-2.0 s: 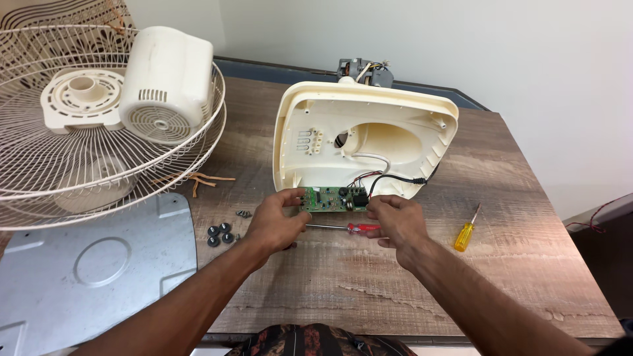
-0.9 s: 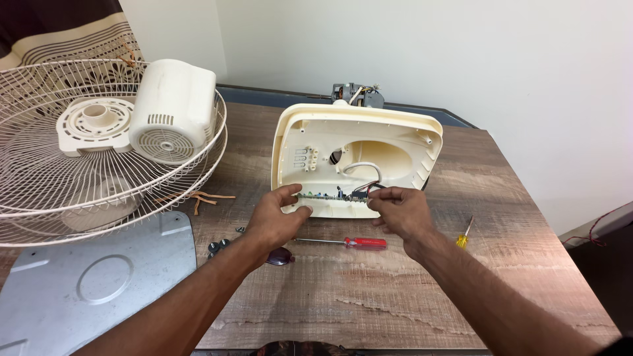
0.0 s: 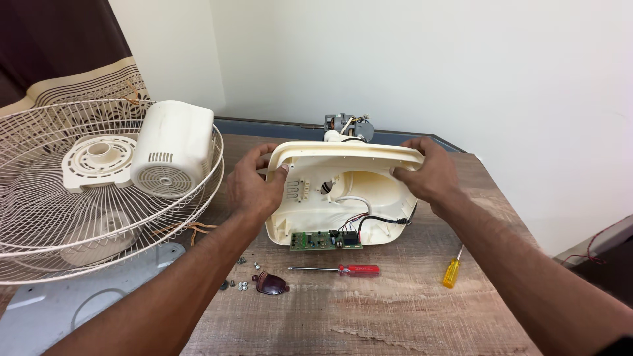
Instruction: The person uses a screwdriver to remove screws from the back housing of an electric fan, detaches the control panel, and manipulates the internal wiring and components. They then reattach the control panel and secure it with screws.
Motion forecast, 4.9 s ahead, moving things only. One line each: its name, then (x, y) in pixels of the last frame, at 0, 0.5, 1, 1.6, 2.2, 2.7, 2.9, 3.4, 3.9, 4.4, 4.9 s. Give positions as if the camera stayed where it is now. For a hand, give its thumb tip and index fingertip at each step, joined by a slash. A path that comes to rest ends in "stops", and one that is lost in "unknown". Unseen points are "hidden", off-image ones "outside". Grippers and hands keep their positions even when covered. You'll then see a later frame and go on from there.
white wire fan grilles with motor cover: (96, 186) (96, 186) (96, 186) (96, 186) (96, 186) (96, 186) (96, 186) (96, 186) (102, 173) (100, 171) (86, 179)
left hand: (286, 170)/(273, 148) (287, 169)/(269, 148) (282, 174)/(261, 160) (284, 177)/(261, 164) (294, 179)/(266, 159) (269, 204)/(247, 178) (217, 216)/(207, 202) (35, 252)/outside (38, 251)/(3, 258) (37, 251)/(11, 259) (82, 242)/(66, 250)
right hand: (392, 174)/(408, 151) (393, 169)/(410, 147) (406, 160)/(411, 148) (410, 162)/(414, 148) (410, 166)/(416, 143) (397, 179)/(424, 145) (363, 178)/(380, 146) (204, 228)/(200, 180) (191, 262)/(177, 217) (196, 267)/(186, 241) (204, 246)/(200, 223)

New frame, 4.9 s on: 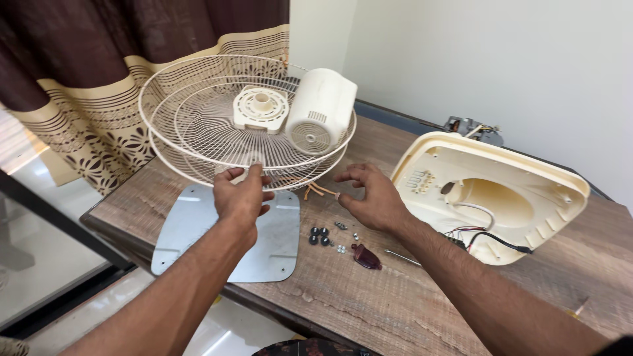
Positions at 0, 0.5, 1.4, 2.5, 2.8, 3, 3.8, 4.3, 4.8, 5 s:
cream plastic fan base housing: (487, 198) (487, 198) (455, 197) (461, 192) (455, 188) (455, 189) (455, 188) (456, 191) (463, 196) (468, 196)
left hand: (261, 167)/(243, 170) (302, 166)/(296, 172) (409, 167)/(392, 140) (413, 184)/(386, 141) (403, 178)/(377, 136) (402, 178)/(375, 135) (399, 179)/(376, 130) (406, 187)/(384, 136) (409, 202)/(393, 150) (408, 203)/(398, 150)
right hand: (340, 199)/(337, 181) (383, 190)/(381, 177) (503, 189)/(513, 170) (547, 214)/(556, 182) (550, 220)/(548, 178) (554, 232)/(542, 185) (545, 220)/(537, 193) (545, 233)/(549, 192) (550, 230)/(571, 191) (554, 228)/(569, 190)

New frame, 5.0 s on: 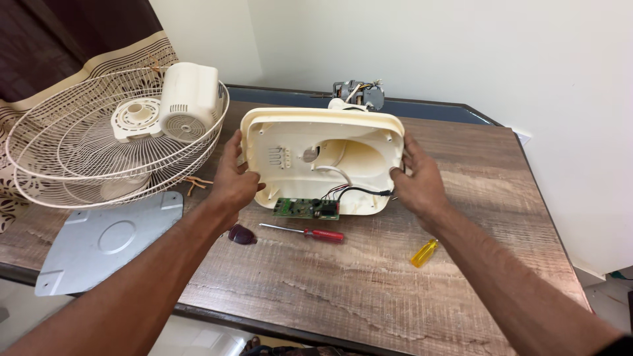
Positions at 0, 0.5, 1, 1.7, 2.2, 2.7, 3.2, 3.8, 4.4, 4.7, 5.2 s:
maroon plastic cover piece: (242, 235) (242, 235) (242, 235) (247, 240) (250, 238) (300, 176) (320, 161) stops
left hand: (256, 180)/(238, 132) (241, 175)/(235, 134) (227, 184)/(235, 167) (218, 236)/(231, 227) (222, 234)/(231, 225) (269, 180)/(269, 175) (296, 167)/(295, 162) (303, 158)/(300, 156) stops
right hand: (391, 172)/(405, 132) (386, 174)/(405, 134) (324, 182)/(343, 165) (246, 254)/(253, 241) (252, 250)/(259, 243) (302, 168)/(310, 164) (330, 156)/(331, 155) (322, 160)/(331, 152) (319, 158)/(327, 150) (320, 157)/(330, 151) (326, 167)/(333, 152)

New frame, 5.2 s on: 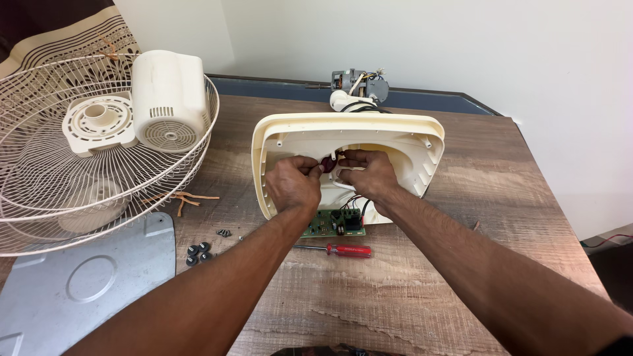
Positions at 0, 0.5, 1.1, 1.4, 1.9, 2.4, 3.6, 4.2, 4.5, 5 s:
left hand: (317, 172)/(314, 165) (312, 172)/(307, 166) (310, 171)/(295, 163) (308, 172)/(299, 172) (307, 173)/(300, 173) (306, 173)/(300, 175) (309, 174)/(300, 174) (306, 172)/(301, 170) (309, 171)/(302, 169) (292, 170)/(283, 171)
right hand: (340, 176)/(344, 158) (339, 177)/(344, 154) (338, 170)/(340, 154) (341, 171)/(346, 147) (342, 176)/(340, 158) (341, 177)/(344, 158) (339, 181)/(341, 156) (336, 180)/(342, 154) (320, 166)/(335, 161) (318, 164)/(334, 160)

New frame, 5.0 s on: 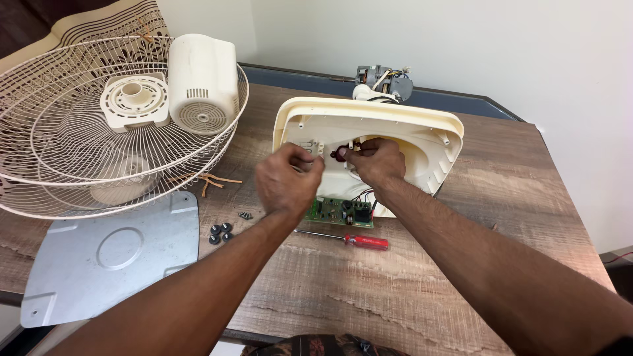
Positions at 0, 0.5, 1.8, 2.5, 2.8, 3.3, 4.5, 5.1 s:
small metal screw: hidden hidden hidden hidden hidden hidden (258, 225) (269, 207)
left hand: (318, 158)/(308, 158) (310, 153)/(304, 138) (307, 173)/(290, 141) (319, 195)/(317, 183) (332, 212)/(333, 199) (294, 226)/(297, 214) (255, 245)/(247, 209) (262, 215)/(267, 206)
right hand: (341, 155)/(357, 153) (341, 156)/(352, 157) (348, 168)/(355, 159) (357, 196)/(362, 183) (357, 206)/(361, 195) (322, 218)/(326, 206) (261, 230)/(267, 222) (274, 206)/(278, 210)

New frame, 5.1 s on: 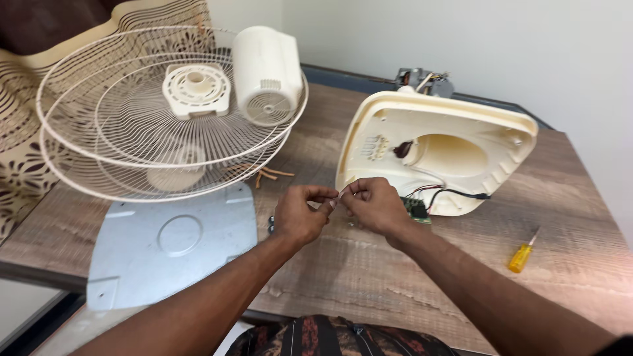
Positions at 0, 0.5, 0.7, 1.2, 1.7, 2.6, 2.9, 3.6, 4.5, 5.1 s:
small metal screw: (337, 198) (403, 166) (407, 161) (411, 156) (401, 152) hidden hidden hidden hidden hidden
left hand: (331, 205)/(334, 196) (402, 169)/(396, 166) (410, 162)/(402, 160) (394, 166)/(388, 155) (402, 165)/(396, 155) (396, 166)/(393, 156) (393, 168)/(394, 158) (389, 169)/(393, 153) (387, 165)/(394, 159) (385, 162)/(392, 156)
right hand: (344, 197)/(345, 200) (406, 163)/(403, 173) (411, 166)/(408, 169) (410, 156)/(410, 157) (405, 154)/(404, 153) (400, 155)/(402, 156) (399, 156)/(402, 157) (398, 152)/(400, 157) stops

